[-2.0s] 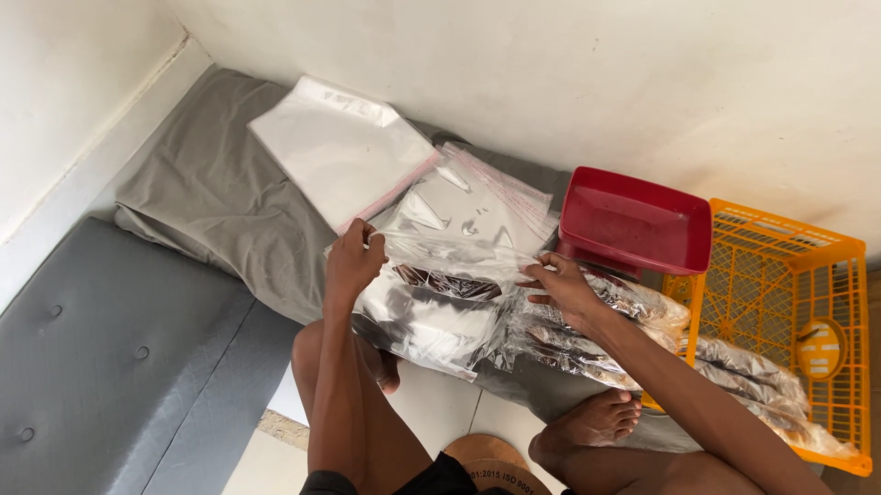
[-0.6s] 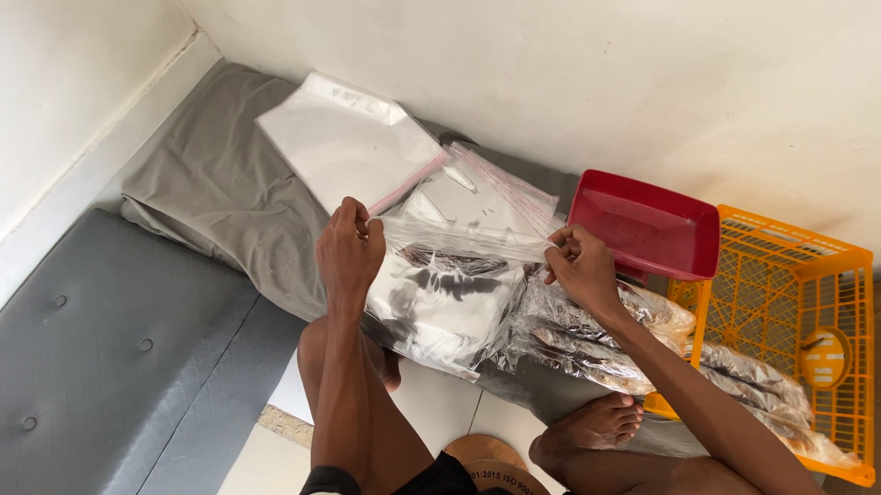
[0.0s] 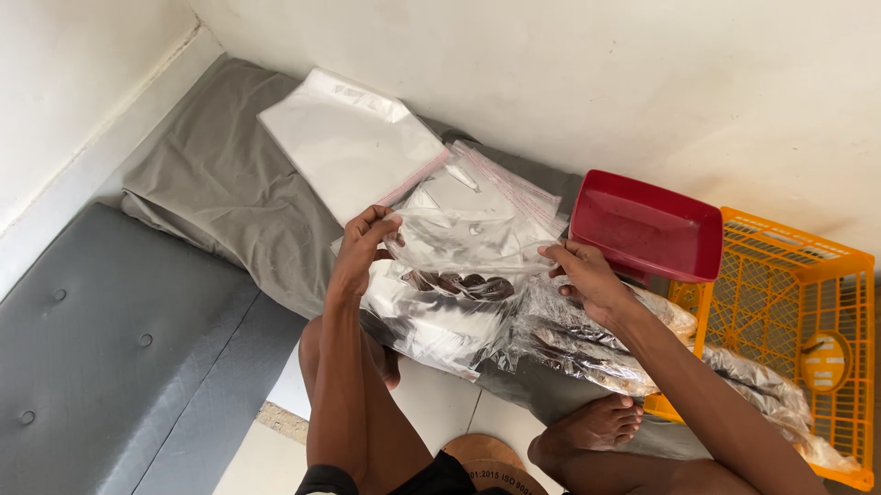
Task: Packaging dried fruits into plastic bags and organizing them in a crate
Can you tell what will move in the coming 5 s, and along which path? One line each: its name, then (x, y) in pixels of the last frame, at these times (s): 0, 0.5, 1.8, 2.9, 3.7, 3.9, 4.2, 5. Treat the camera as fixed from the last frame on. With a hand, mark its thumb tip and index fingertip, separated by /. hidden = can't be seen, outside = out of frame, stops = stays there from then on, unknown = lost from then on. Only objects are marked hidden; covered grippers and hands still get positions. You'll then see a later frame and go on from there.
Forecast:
clear plastic bag of dark dried fruits: (461, 272) (464, 263) (458, 260) (456, 255) (463, 239) (464, 244) (454, 245) (456, 249)
left hand: (400, 219)/(400, 219) (403, 232)/(394, 213) (407, 229)/(396, 225) (361, 204)/(363, 201) (397, 213)/(391, 216) (395, 234)/(384, 231) (362, 211)/(356, 208) (375, 207)/(375, 213)
right hand: (547, 251)/(544, 252) (541, 258)/(544, 252) (527, 237)/(532, 239) (549, 224)/(559, 218) (538, 215)/(541, 218) (548, 232)/(560, 236) (568, 217)/(572, 203) (559, 207)/(555, 195)

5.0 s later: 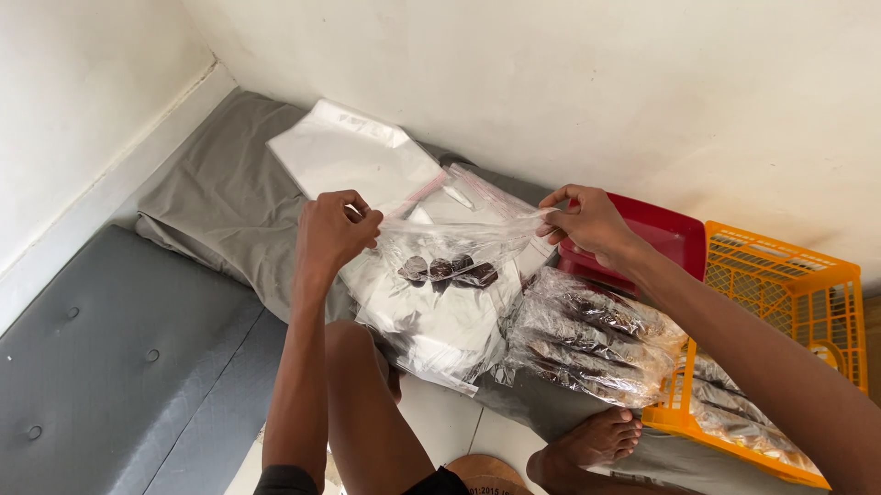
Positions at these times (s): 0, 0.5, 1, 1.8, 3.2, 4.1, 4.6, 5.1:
clear plastic bag of dark dried fruits: (450, 258) (449, 254) (460, 234) (451, 264) (449, 278) stops
left hand: (374, 219)/(375, 225) (370, 202)/(382, 205) (372, 156)/(383, 159) (362, 281)/(377, 284) (423, 283)/(429, 259) (414, 253)/(414, 237) (407, 249)/(411, 233) (406, 249)/(409, 237)
right hand: (547, 218)/(543, 207) (552, 210)/(547, 196) (568, 161)/(559, 156) (535, 296)/(523, 291) (469, 284)/(469, 266) (493, 259)/(490, 237) (495, 264)/(489, 236) (502, 261)/(488, 237)

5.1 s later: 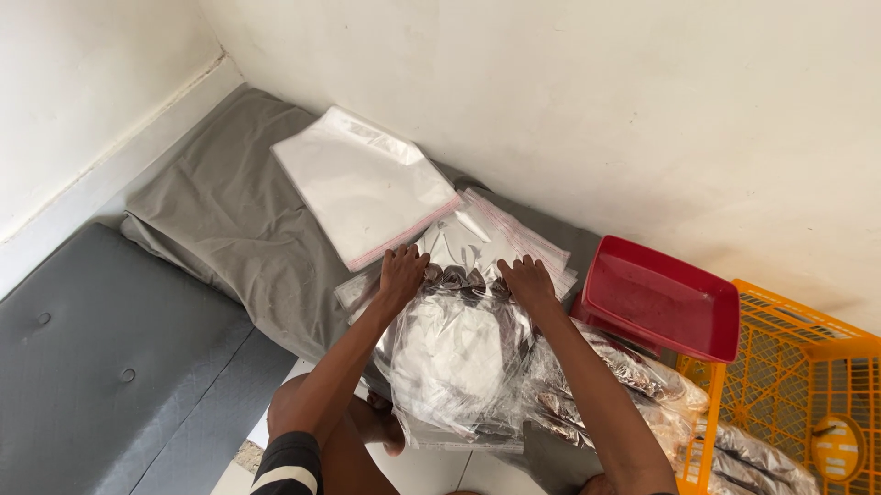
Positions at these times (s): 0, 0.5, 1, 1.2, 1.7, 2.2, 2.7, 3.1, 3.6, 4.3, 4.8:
clear plastic bag of dark dried fruits: (458, 311) (456, 313) (455, 320) (456, 321) (455, 331) (451, 331) (454, 317) (448, 315) (455, 317) (453, 321) (449, 322)
left hand: (418, 275)/(423, 263) (410, 291)/(418, 264) (410, 286)/(419, 269) (409, 287)/(417, 274) (410, 300)/(415, 281) (404, 305)/(415, 287) (401, 294)/(406, 275) (397, 298)/(399, 285) (403, 301)/(410, 295) (410, 314)/(401, 313) (403, 322)/(411, 299)
right hand: (517, 296)/(505, 269) (520, 292)/(505, 286) (522, 300)/(508, 297) (517, 305)/(510, 307) (506, 322)/(508, 308) (510, 330)/(504, 294) (518, 309)/(506, 283) (516, 303)/(506, 296) (511, 309)/(504, 294) (499, 327)/(494, 305) (505, 334)/(488, 301)

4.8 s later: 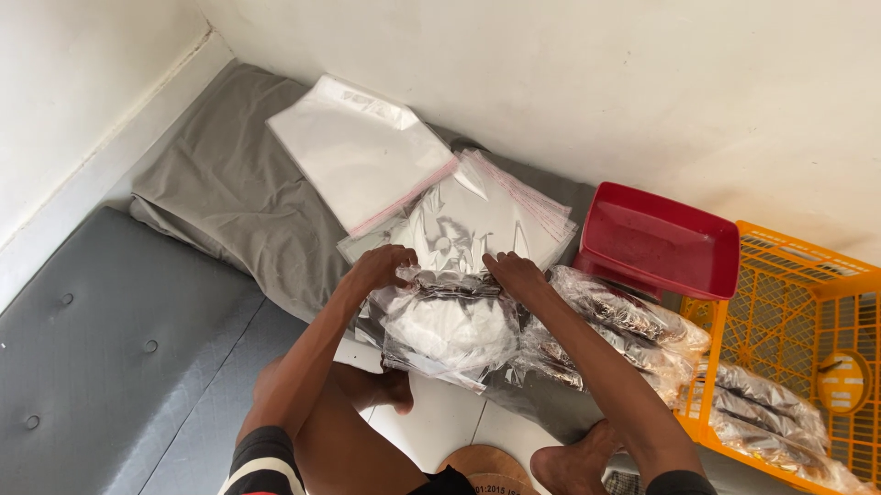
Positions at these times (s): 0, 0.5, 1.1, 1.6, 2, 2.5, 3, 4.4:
clear plastic bag of dark dried fruits: (452, 286) (452, 286) (454, 273) (456, 275) (455, 282) (456, 288) (458, 297) (456, 312)
left hand: (406, 288)/(413, 266) (406, 286)/(413, 269) (402, 276)/(408, 260) (399, 284)/(412, 266) (419, 282)/(411, 276) (418, 293)/(428, 266) (415, 310)/(429, 286) (419, 336)/(427, 299)
right hand: (508, 295)/(490, 264) (504, 302)/(497, 270) (506, 288)/(501, 259) (501, 292)/(500, 269) (501, 300)/(493, 273) (492, 307)/(491, 290) (494, 312)/(488, 283) (497, 315)/(488, 295)

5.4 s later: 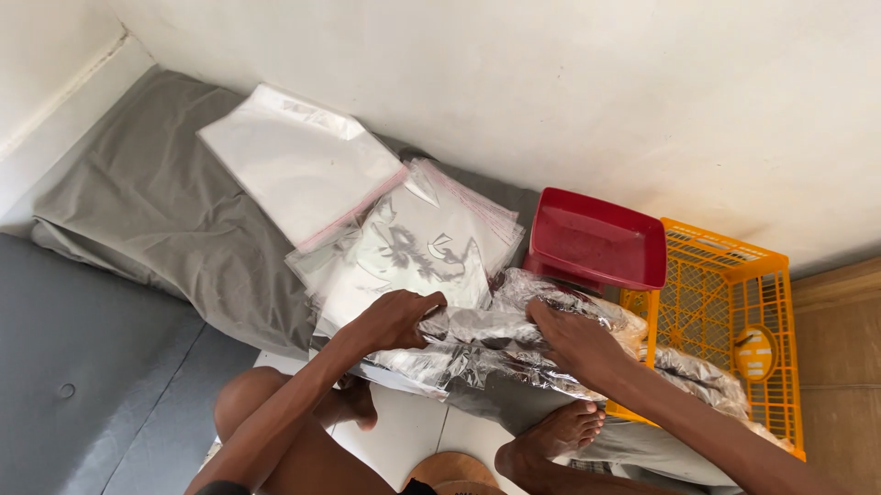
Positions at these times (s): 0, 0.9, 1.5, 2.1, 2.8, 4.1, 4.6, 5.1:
clear plastic bag of dark dried fruits: (485, 326) (698, 376) (842, 359) (771, 387) (746, 389) (723, 387) (724, 387) (767, 400)
left hand: (421, 345)/(438, 310) (608, 372)/(593, 327) (738, 336)/(717, 310) (695, 372)/(692, 347) (660, 373)/(657, 355) (641, 359)/(657, 349) (649, 366)/(664, 356) (615, 390)/(630, 357)
right hand: (552, 356)/(534, 314) (729, 415)/(718, 353) (860, 360)/(850, 374) (791, 391)/(771, 401) (764, 412)/(766, 412) (722, 360)/(724, 351) (721, 364)/(712, 368) (689, 345)/(701, 328)

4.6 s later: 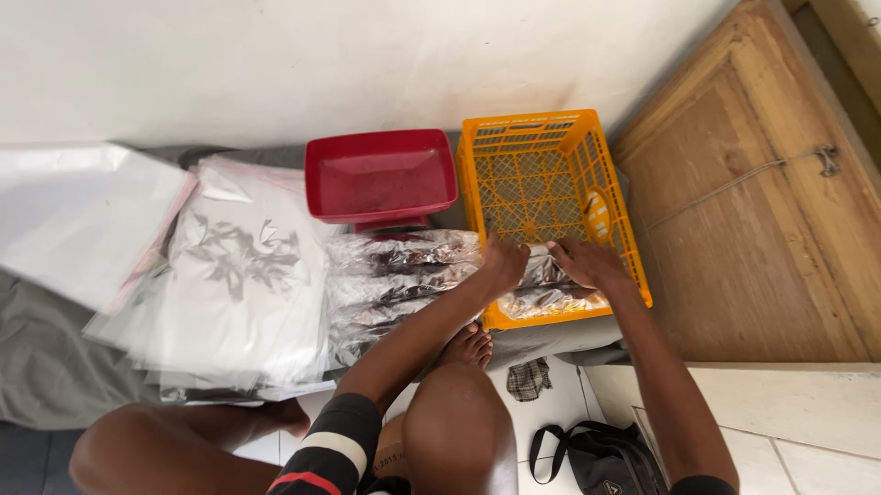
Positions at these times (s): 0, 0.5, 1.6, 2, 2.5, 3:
clear plastic bag of dark dried fruits: (542, 268) (522, 282) stops
left hand: (507, 269)/(521, 252) (443, 318)/(441, 282) (376, 304)/(356, 255) (379, 333)/(358, 262) (371, 300)/(360, 259) (303, 378)/(372, 320)
right hand: (549, 243)/(555, 247) (500, 243)/(515, 219) (421, 312)/(406, 257) (433, 315)/(404, 270) (429, 293)/(421, 268) (427, 271)/(429, 254)

